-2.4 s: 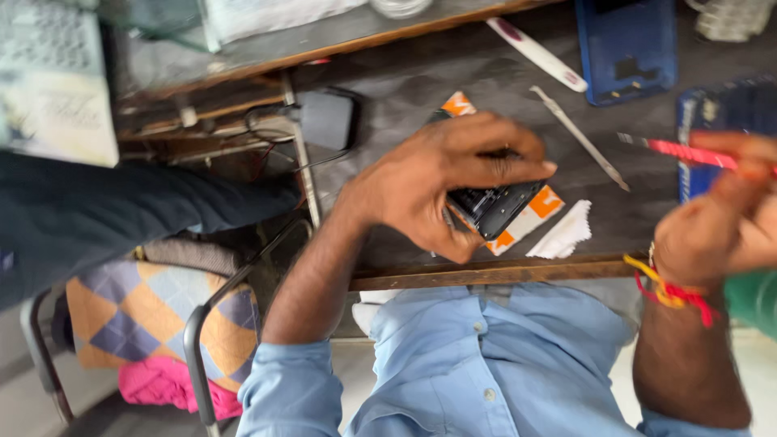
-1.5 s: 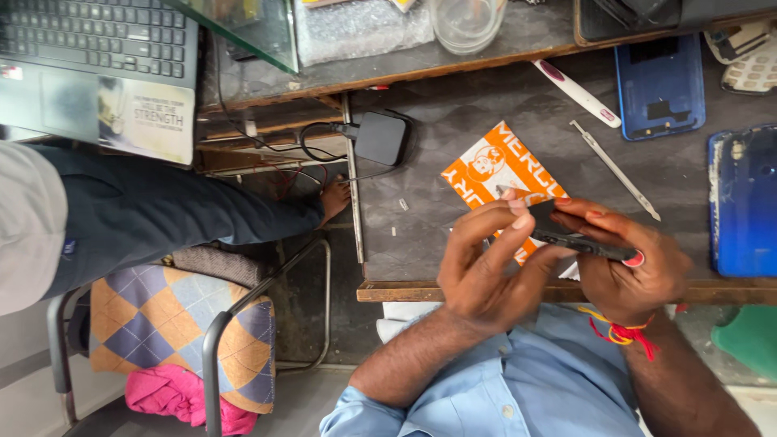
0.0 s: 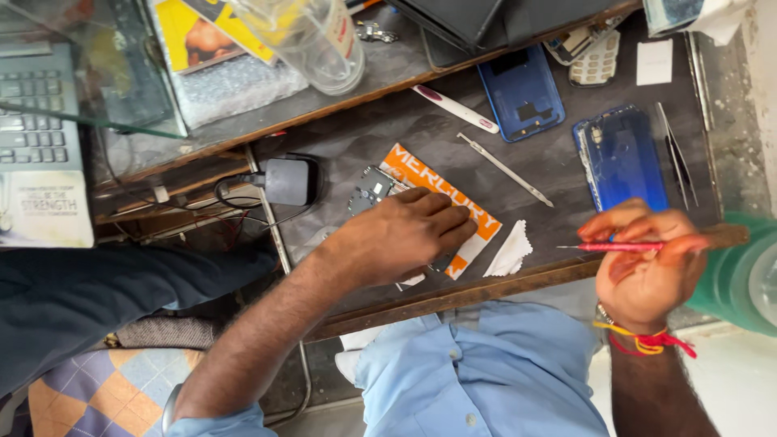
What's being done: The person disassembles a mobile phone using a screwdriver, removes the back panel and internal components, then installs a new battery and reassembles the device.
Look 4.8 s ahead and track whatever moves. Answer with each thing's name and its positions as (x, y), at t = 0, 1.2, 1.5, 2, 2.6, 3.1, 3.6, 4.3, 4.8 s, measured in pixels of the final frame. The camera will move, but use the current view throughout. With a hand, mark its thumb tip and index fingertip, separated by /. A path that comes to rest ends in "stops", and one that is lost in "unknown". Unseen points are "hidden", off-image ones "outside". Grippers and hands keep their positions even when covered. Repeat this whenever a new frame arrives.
opened black smartphone: (407, 218) (401, 208) (400, 206) (394, 213) (392, 212) stops
red precision screwdriver: (631, 246) (565, 131) (565, 130) (586, 130) (441, 163) (444, 156) stops
left hand: (439, 250)/(472, 218) (360, 176)/(372, 142) (359, 173)/(372, 143) (352, 176)/(364, 140) (354, 171)/(362, 133) (358, 176)/(361, 144) (354, 182)/(361, 135) (357, 176)/(359, 133) (358, 174)/(361, 136)
right hand: (700, 251)/(623, 245) (565, 130)/(582, 135) (563, 128)/(581, 132) (589, 131)/(593, 130) (436, 159)/(464, 123) (436, 151)/(463, 127) (441, 153)/(462, 128) (436, 145)/(456, 123) (437, 143)/(457, 124)

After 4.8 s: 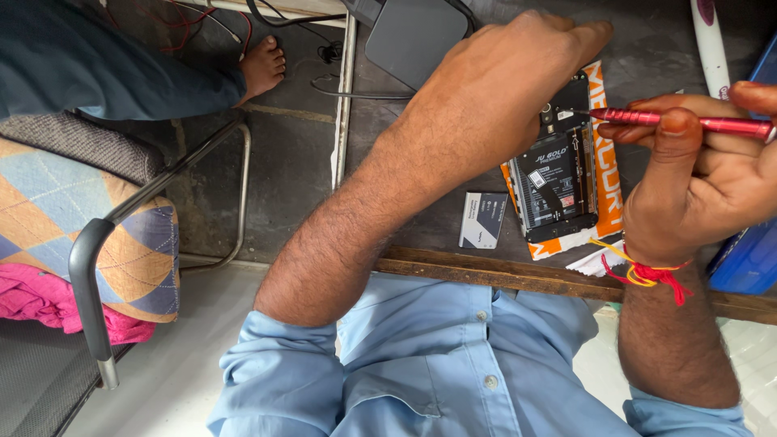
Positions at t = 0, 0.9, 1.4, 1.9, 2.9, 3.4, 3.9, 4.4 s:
opened black smartphone: (552, 161) (551, 159) (552, 153) (552, 148) (552, 148) (557, 154) (556, 153) (566, 150)
red precision screwdriver: (675, 121) (641, 135) (625, 107) (625, 94) (602, 96) outside (775, 177) outside
left hand: (529, 86)/(593, 32) (529, 86)/(583, 39) (554, 76)/(585, 41) (563, 75)/(597, 29) (570, 79)/(592, 32) (537, 80)/(591, 33) (513, 82)/(596, 10) (525, 84)/(601, 13)
right hand: (683, 108)/(721, 94) (622, 132)/(668, 139) (619, 125)/(649, 114) (615, 112)/(637, 90) (608, 121)/(661, 127) outside outside/(773, 177) outside

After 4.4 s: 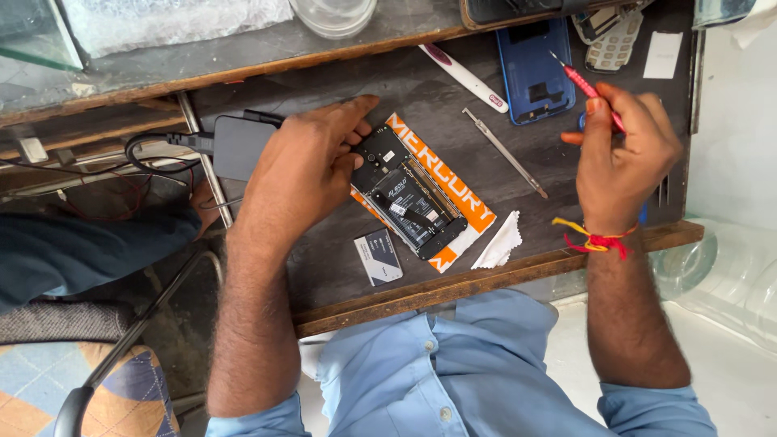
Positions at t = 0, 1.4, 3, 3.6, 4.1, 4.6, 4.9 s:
red precision screwdriver: (591, 93) (503, 217) (513, 250) (515, 250) (513, 249) (518, 249) (533, 247)
left hand: (352, 158)/(374, 97) (377, 177)/(380, 104) unknown
right hand: (598, 97)/(592, 87) (514, 221)/(505, 215) (518, 248)/(524, 239) (522, 249)/(525, 236) (520, 250)/(525, 238) (526, 249)/(532, 240) (536, 250)/(542, 238)

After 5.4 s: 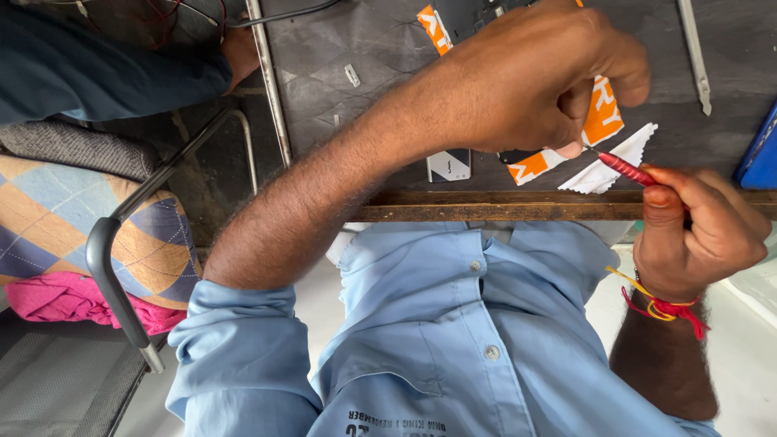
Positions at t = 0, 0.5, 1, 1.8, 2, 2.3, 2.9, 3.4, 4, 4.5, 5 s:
red precision screwdriver: (643, 178) (702, 178) (683, 175) (669, 216) (652, 227) (642, 228) (654, 223) (669, 196) (674, 204) (635, 205) (648, 178)
left hand: (569, 122)/(614, 99) (571, 150)/(560, 138) (533, 151)/(546, 127) (559, 164)/(567, 119) (556, 168)/(590, 126) (542, 176)/(608, 158) (532, 166)/(595, 170) (526, 171)/(589, 184) (511, 149)/(555, 103) (519, 133)/(543, 80) (506, 129)/(535, 77)
right hand: (649, 178)/(657, 168) (711, 189)/(718, 179) (710, 196)/(696, 178) (675, 246)/(680, 214) (649, 245)/(665, 217) (635, 241)/(655, 219) (645, 235)/(654, 214) (671, 214)/(671, 187) (671, 215)/(674, 188) (629, 222)/(647, 190) (673, 199)/(670, 175)

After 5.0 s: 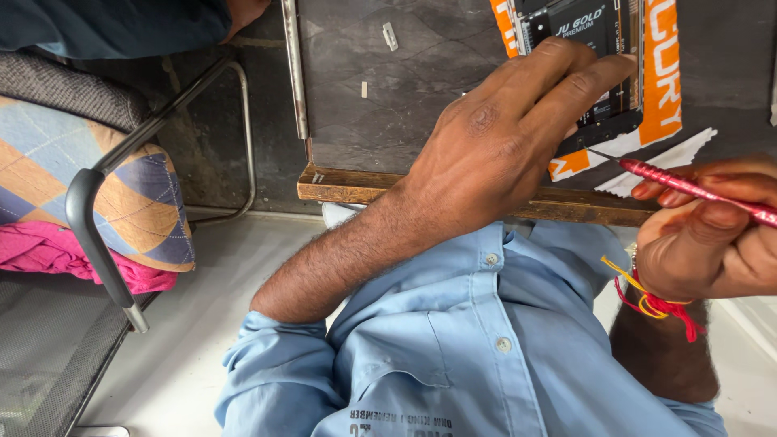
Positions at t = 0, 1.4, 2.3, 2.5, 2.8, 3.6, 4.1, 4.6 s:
red precision screwdriver: (692, 189) (693, 181) (696, 145) (698, 138) (702, 138) (698, 137) (692, 160) (696, 152)
left hand: (558, 123)/(610, 71) (554, 119)/(607, 68) (560, 118)/(606, 69) (563, 119)/(604, 71) (560, 119)/(606, 69) (561, 120)/(608, 69) (573, 128)/(613, 82) (582, 155)/(610, 123)
right hand: (722, 215)/(711, 187) (721, 196)/(713, 178) (768, 145)/(727, 150) (766, 144)/(725, 147) (769, 143)/(726, 148) (763, 138)/(717, 150) (721, 155)/(700, 164) (738, 147)/(705, 159)

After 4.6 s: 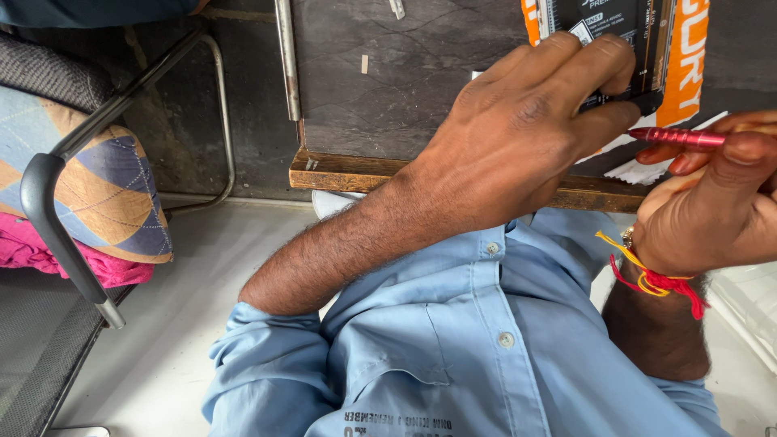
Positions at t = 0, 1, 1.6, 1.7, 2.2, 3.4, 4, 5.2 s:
red precision screwdriver: (707, 141) (717, 184) (696, 192) (694, 190) (694, 189) (678, 163) (701, 151) (671, 154)
left hand: (598, 143)/(630, 109) (595, 139)/(612, 116) (592, 145)/(616, 108) (592, 147)/(614, 109) (591, 149)/(611, 109) (595, 145)/(609, 120) (598, 137)/(605, 111) (593, 130)/(601, 102)
right hand: (752, 136)/(714, 148) (769, 201)/(704, 172) (725, 196)/(747, 176) (723, 193)/(755, 177) (721, 188)/(686, 163) (658, 175)/(693, 161) (669, 175)/(708, 159) (642, 193)/(683, 161)

